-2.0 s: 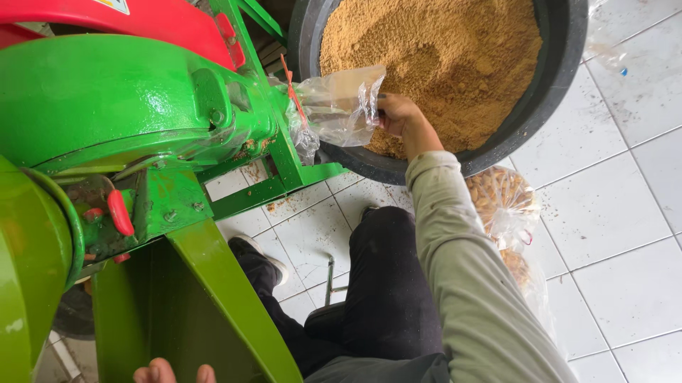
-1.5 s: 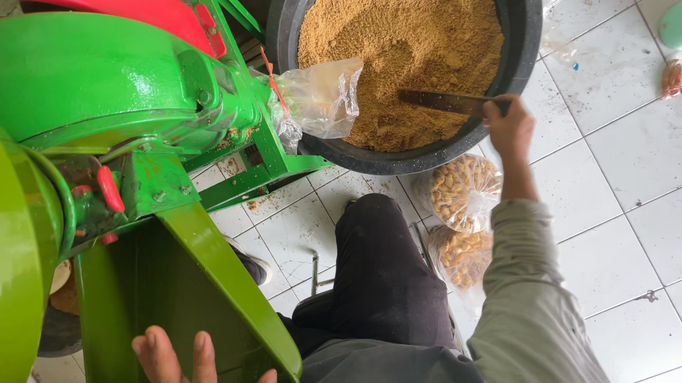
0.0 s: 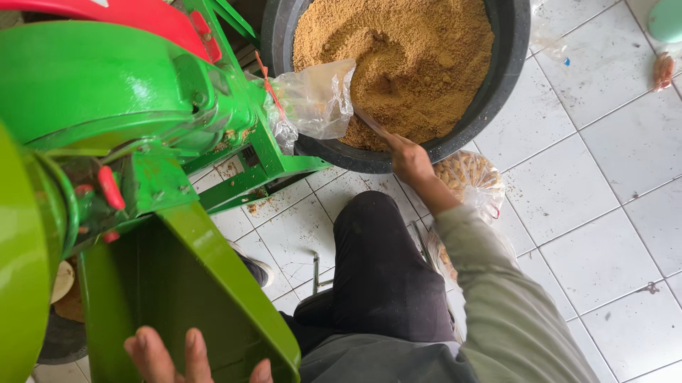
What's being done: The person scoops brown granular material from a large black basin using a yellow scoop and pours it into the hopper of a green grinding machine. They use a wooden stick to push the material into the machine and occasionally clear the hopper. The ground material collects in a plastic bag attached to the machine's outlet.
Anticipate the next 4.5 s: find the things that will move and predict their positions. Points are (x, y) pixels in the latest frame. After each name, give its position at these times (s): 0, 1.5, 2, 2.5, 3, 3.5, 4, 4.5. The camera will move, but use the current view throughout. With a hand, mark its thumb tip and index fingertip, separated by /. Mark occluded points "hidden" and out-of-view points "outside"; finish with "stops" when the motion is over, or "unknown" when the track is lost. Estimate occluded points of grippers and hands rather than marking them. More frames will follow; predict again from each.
flat dark wooden stick: (375, 128) (301, 356) hidden hidden hidden hidden hidden hidden
left hand: (258, 354)/(190, 330) (170, 362)/(141, 329) (144, 332)/(121, 310) (145, 320)/(122, 300) (144, 319)/(125, 298) (147, 319)/(129, 298) (149, 304)/(157, 298) (156, 289)/(161, 287)
right hand: (396, 144)/(385, 131) (202, 382)/(169, 356) (175, 353)/(164, 327) (181, 354)/(178, 330) (184, 351)/(183, 326) (189, 349)/(188, 324) (202, 326)/(202, 309) (201, 326)/(202, 309)

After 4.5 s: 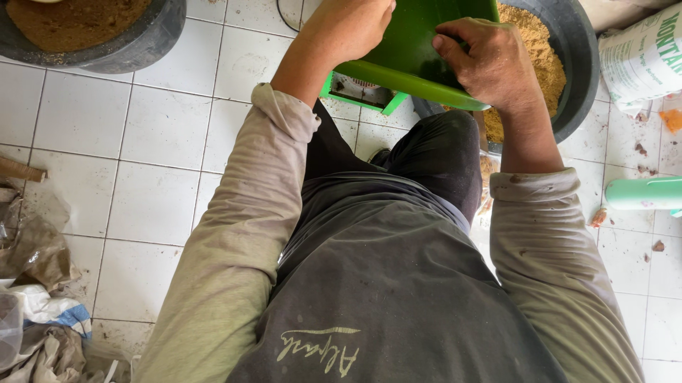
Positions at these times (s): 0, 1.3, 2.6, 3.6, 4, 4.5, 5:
left hand: (387, 9)/(380, 15) (394, 3)/outside (397, 4)/outside (403, 5)/outside (401, 12)/outside (407, 8)/outside (405, 10)/outside
right hand: (442, 41)/(442, 36) (441, 39)/(442, 30) (441, 34)/(444, 26) (446, 37)/(451, 28) (418, 41)/(424, 26) (429, 37)/(432, 32) (426, 42)/(429, 38)

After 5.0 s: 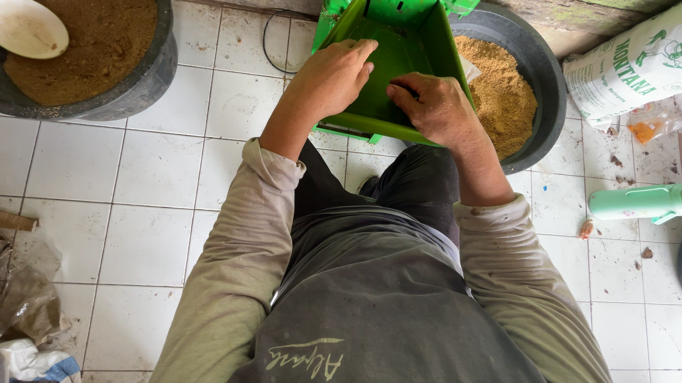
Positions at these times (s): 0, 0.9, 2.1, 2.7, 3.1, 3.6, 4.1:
left hand: (369, 64)/(371, 41) (370, 64)/(370, 41) (371, 66)/(371, 44) (371, 67)/(370, 43) (372, 66)/(371, 42) (378, 79)/(384, 24) (377, 87)/(386, 27)
right hand: (390, 92)/(392, 87) (391, 90)/(393, 88) (392, 91)/(396, 86) (391, 94)/(394, 87) (391, 92)/(395, 86) (392, 87)/(400, 56) (390, 89)/(396, 55)

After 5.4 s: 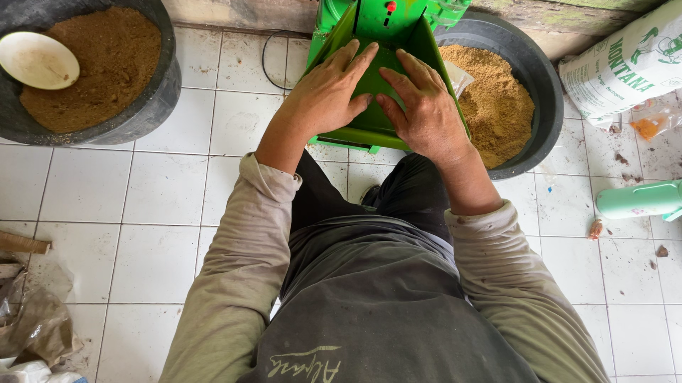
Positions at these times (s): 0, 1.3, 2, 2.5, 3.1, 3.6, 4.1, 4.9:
flat dark wooden stick: hidden hidden (472, 158) (472, 158) (459, 157) (494, 153) (452, 116) (468, 122)
left hand: (367, 99)/(371, 43) (367, 103)/(369, 49) (368, 100)/(373, 53) (392, 110)/(383, 69) (427, 141)/(419, 95) (406, 144)/(403, 99) (288, 188)/(275, 138) (238, 163)/(226, 166)
right hand: (378, 102)/(383, 71) (378, 107)/(384, 79) (382, 103)/(400, 106) (518, 124)/(531, 113) (449, 173)/(460, 179) (518, 163)/(519, 168) (492, 130)/(485, 132) (515, 130)/(509, 136)

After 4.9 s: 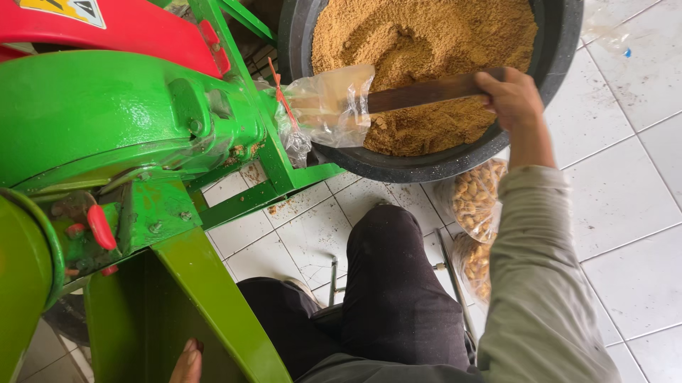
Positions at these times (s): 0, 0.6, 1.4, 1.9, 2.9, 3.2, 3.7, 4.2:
flat dark wooden stick: (405, 97) (400, 118) (395, 143) (435, 81) (367, 221) hidden hidden hidden
left hand: (202, 335)/(206, 324) (184, 337)/(191, 326) (180, 344)/(178, 332) (204, 357)/(178, 326) outside/(165, 353) outside/(148, 349) outside outside
right hand: (473, 71)/(473, 77) (308, 91)/(298, 84) (420, 152)/(427, 147) (450, 103)/(461, 107) (378, 142)/(377, 129) (245, 278)/(251, 258) outside/(89, 369) (179, 326)/(198, 291)

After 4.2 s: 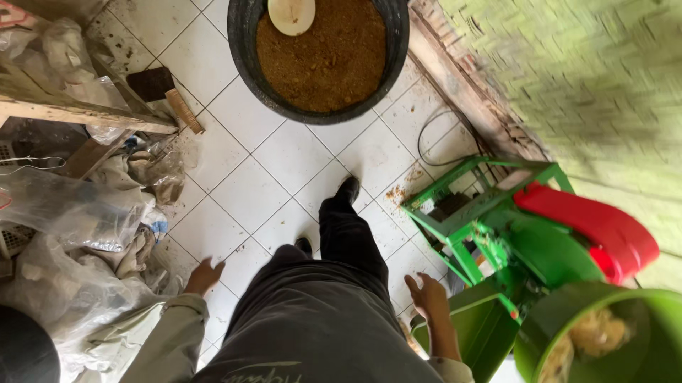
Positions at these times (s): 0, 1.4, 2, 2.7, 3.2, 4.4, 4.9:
left hand: (229, 254)/(213, 247) (301, 124)/(294, 125) (295, 125)/(281, 128) (277, 127)/(269, 136) (273, 121)/(267, 137) stops
right hand: (406, 275)/(420, 270) (305, 81)/(320, 65) (310, 84)/(327, 97) (305, 84)/(314, 101) (302, 85)/(317, 108) (336, 87)/(349, 76) (332, 82)/(337, 80)

